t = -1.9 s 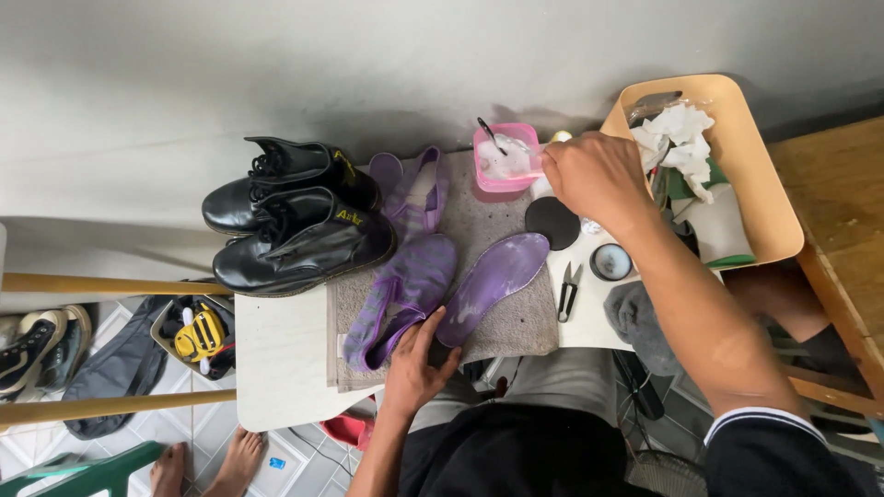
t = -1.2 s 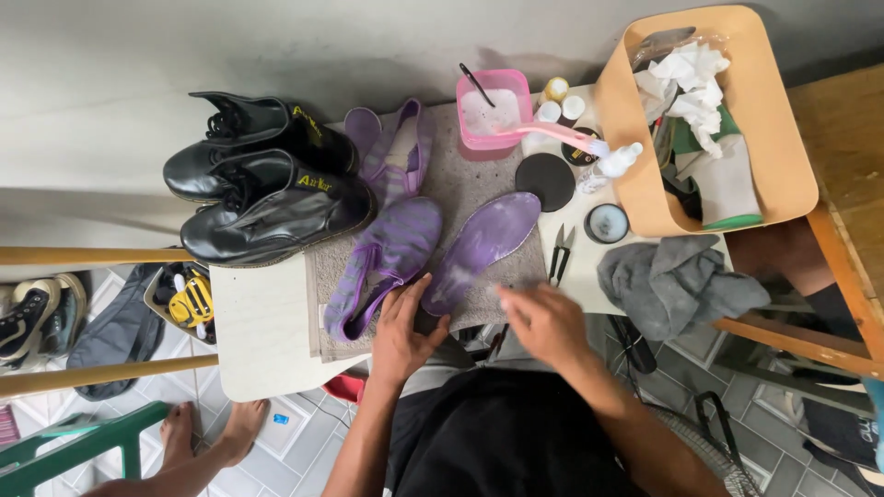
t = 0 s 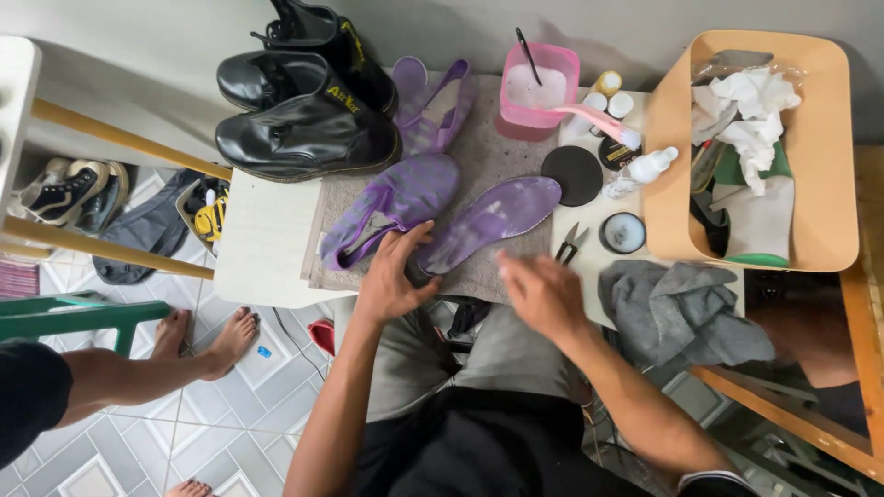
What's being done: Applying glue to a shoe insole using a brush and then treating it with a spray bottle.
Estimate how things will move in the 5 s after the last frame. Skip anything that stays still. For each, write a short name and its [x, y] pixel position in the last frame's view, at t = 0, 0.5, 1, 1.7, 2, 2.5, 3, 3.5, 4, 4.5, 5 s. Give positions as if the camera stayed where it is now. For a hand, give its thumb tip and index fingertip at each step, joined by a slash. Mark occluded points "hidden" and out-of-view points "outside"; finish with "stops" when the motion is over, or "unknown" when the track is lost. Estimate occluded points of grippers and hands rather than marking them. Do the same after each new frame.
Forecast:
clear toothbrush: [493, 254] [489, 246] [498, 234] [494, 240] [490, 243] [517, 211] [486, 257] [478, 277] [515, 246] [552, 227] [559, 214]
right hand: [502, 278]/[493, 268] [486, 275]/[482, 266] [500, 262]/[491, 249] [508, 262]/[498, 252] [510, 258]/[500, 247] [519, 242]/[509, 232] [499, 275]/[487, 262] [505, 289]/[496, 278] [536, 268]/[531, 258] [553, 256]/[547, 247] [551, 244]/[547, 236]

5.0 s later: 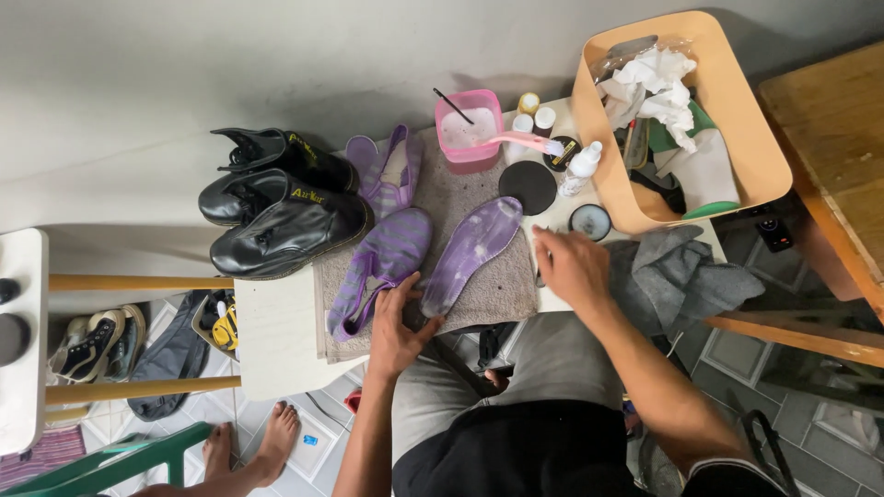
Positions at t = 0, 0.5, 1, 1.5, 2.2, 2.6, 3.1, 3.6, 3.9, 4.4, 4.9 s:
clear toothbrush: [529, 225] [492, 253] [473, 268] [527, 232] [495, 277] [519, 244] [492, 255] [503, 245] [498, 245] [486, 258] [487, 258]
right hand: [531, 254]/[525, 247] [510, 260]/[500, 257] [497, 275]/[487, 268] [530, 265]/[524, 257] [524, 281]/[513, 275] [535, 258]/[527, 252] [519, 262]/[508, 258] [512, 266]/[501, 257] [511, 263]/[503, 252] [503, 273]/[497, 260] [502, 272]/[497, 259]

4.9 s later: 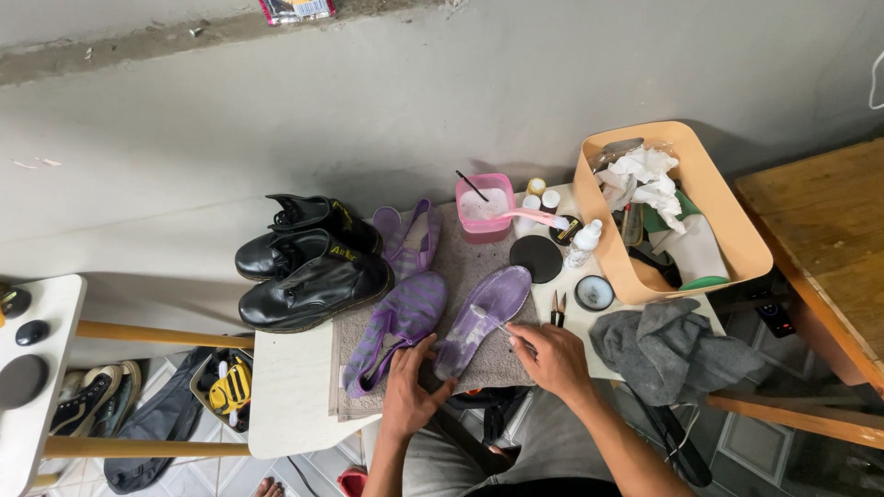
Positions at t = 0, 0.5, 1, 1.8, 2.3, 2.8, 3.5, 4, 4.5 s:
clear toothbrush: [499, 323] [498, 320] [462, 378] [479, 379] [485, 369] [543, 306] [504, 333] [508, 306] [489, 330]
right hand: [513, 338]/[508, 325] [515, 337]/[509, 325] [491, 384]/[480, 376] [507, 385]/[494, 376] [508, 382]/[498, 372] [552, 333]/[547, 325] [530, 341]/[521, 334] [517, 326]/[506, 316] [500, 359]/[487, 352]

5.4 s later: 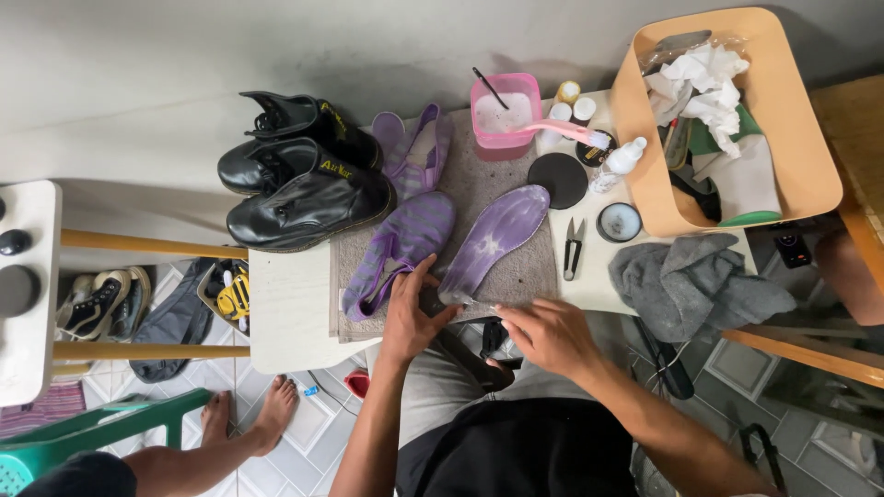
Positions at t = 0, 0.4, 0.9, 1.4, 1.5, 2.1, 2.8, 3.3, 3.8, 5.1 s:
clear toothbrush: [486, 305] [547, 247] [514, 265] [525, 247] [499, 274] [500, 256] [503, 263] stops
right hand: [515, 313]/[502, 305] [558, 270]/[551, 261] [545, 275]/[535, 269] [537, 266]/[528, 257] [528, 275]/[517, 269] stops

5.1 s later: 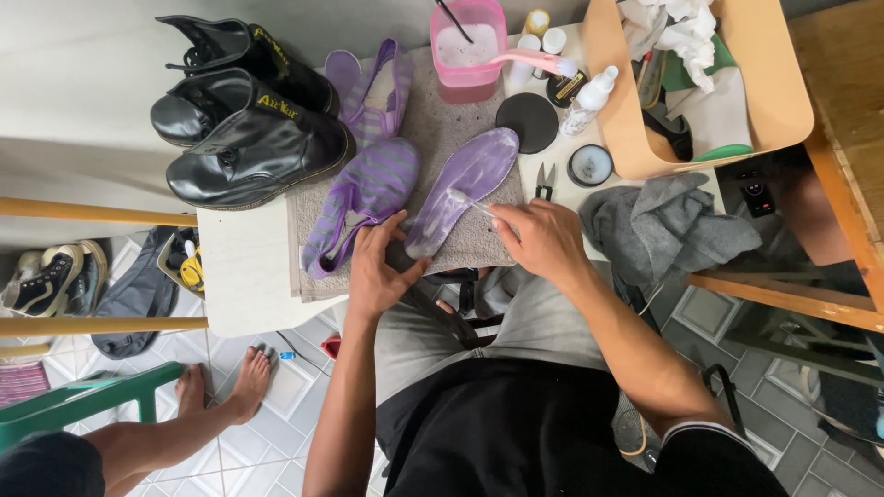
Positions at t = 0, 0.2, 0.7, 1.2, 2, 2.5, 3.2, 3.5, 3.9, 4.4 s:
clear toothbrush: [479, 207] [458, 235] [469, 217] [454, 219] [459, 227] stops
right hand: [500, 221]/[489, 214] [484, 240]/[471, 236] [485, 240]/[468, 235] [481, 234]/[465, 225] [482, 237]/[471, 231] stops

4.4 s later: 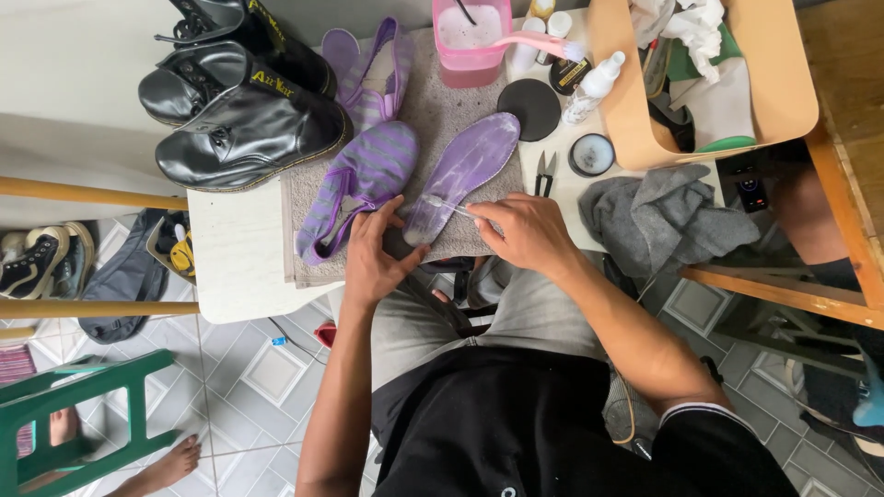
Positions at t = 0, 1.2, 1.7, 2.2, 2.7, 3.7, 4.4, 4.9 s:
clear toothbrush: [459, 208] [457, 208] [458, 208] [457, 208] [458, 209] [467, 189] [463, 217] [465, 211]

